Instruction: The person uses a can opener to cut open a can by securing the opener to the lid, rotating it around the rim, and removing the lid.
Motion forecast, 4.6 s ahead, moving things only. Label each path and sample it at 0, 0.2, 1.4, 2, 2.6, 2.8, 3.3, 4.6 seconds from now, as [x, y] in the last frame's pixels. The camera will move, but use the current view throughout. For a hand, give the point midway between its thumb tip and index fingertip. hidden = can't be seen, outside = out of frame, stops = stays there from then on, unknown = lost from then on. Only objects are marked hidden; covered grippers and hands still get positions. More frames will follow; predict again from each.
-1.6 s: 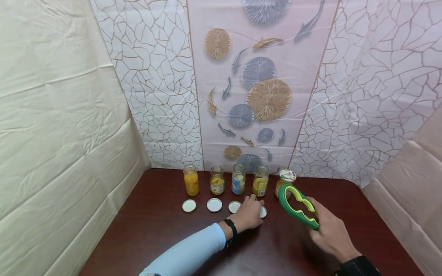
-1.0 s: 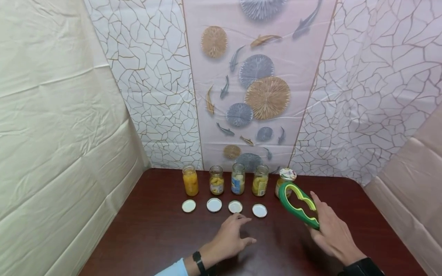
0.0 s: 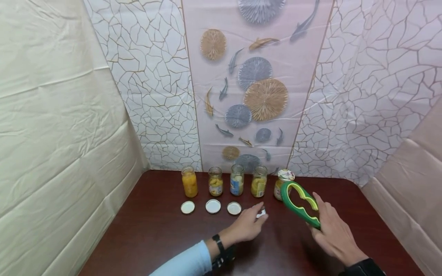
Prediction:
green and yellow jar opener: [300, 204] [302, 203] [303, 200] [279, 202] [272, 208] [273, 208] [270, 209] [268, 216]
wide glass jar of yellow fruit: [282, 187] [282, 187] [282, 189] [270, 215] [269, 220] [269, 221] [269, 223] [265, 229]
patterned jar lid with white underside: [286, 175] [286, 175] [285, 181] [274, 206] [276, 210] [277, 211] [276, 213] [275, 218]
left hand: [270, 207] [281, 196] [289, 189] [279, 215] [278, 218] [279, 220] [279, 221] [277, 226]
right hand: [314, 207] [315, 206] [317, 202] [297, 203] [291, 210] [292, 211] [288, 213] [287, 221]

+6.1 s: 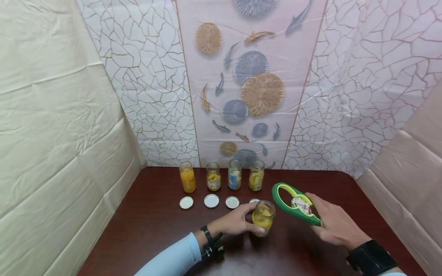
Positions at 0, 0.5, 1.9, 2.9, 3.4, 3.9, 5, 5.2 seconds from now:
green and yellow jar opener: [296, 203] [296, 215] [291, 217] [287, 215] [273, 217] [268, 216] [295, 198] [301, 197]
wide glass jar of yellow fruit: [262, 219] [279, 193] [280, 179] stops
patterned jar lid with white underside: [301, 205] [302, 217] [296, 219] [293, 217] [280, 219] [275, 217] [250, 218] [255, 216]
left hand: [271, 216] [285, 195] [285, 177] [268, 211] [280, 209] [279, 206] [258, 212] [263, 214]
right hand: [310, 207] [311, 218] [305, 220] [300, 218] [285, 215] [281, 213] [306, 200] [310, 200]

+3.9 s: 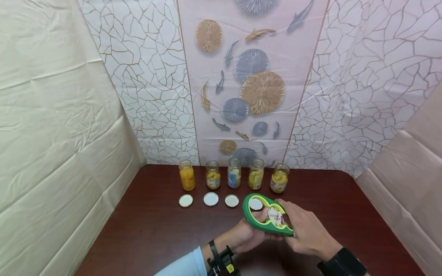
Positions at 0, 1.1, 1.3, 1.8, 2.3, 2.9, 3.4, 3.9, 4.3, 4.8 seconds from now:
green and yellow jar opener: [268, 215] [295, 197] [301, 196] [305, 196] [307, 196] [305, 195] [304, 195] [302, 193] [304, 198] [306, 195]
patterned jar lid with white underside: [275, 216] [250, 217] [255, 215] [276, 225] [278, 229] [282, 213] [282, 212] [280, 212] stops
left hand: [279, 204] [258, 211] [262, 213] [284, 227] [285, 230] [288, 213] [289, 211] [285, 212] [262, 227] [250, 226]
right hand: [280, 211] [305, 200] [310, 200] [314, 200] [315, 200] [312, 199] [310, 199] [309, 197] [312, 201] [314, 199]

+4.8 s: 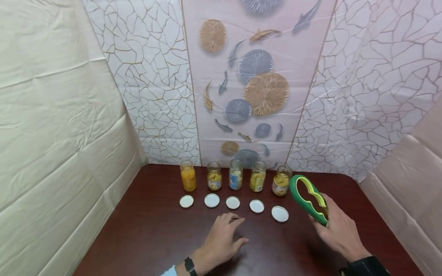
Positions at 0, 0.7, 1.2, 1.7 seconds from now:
green and yellow jar opener: [309, 199] [312, 191] [311, 189] [311, 186]
left hand: [251, 229] [248, 231] [244, 230] [240, 230]
right hand: [316, 203] [322, 201] [320, 198] [318, 195]

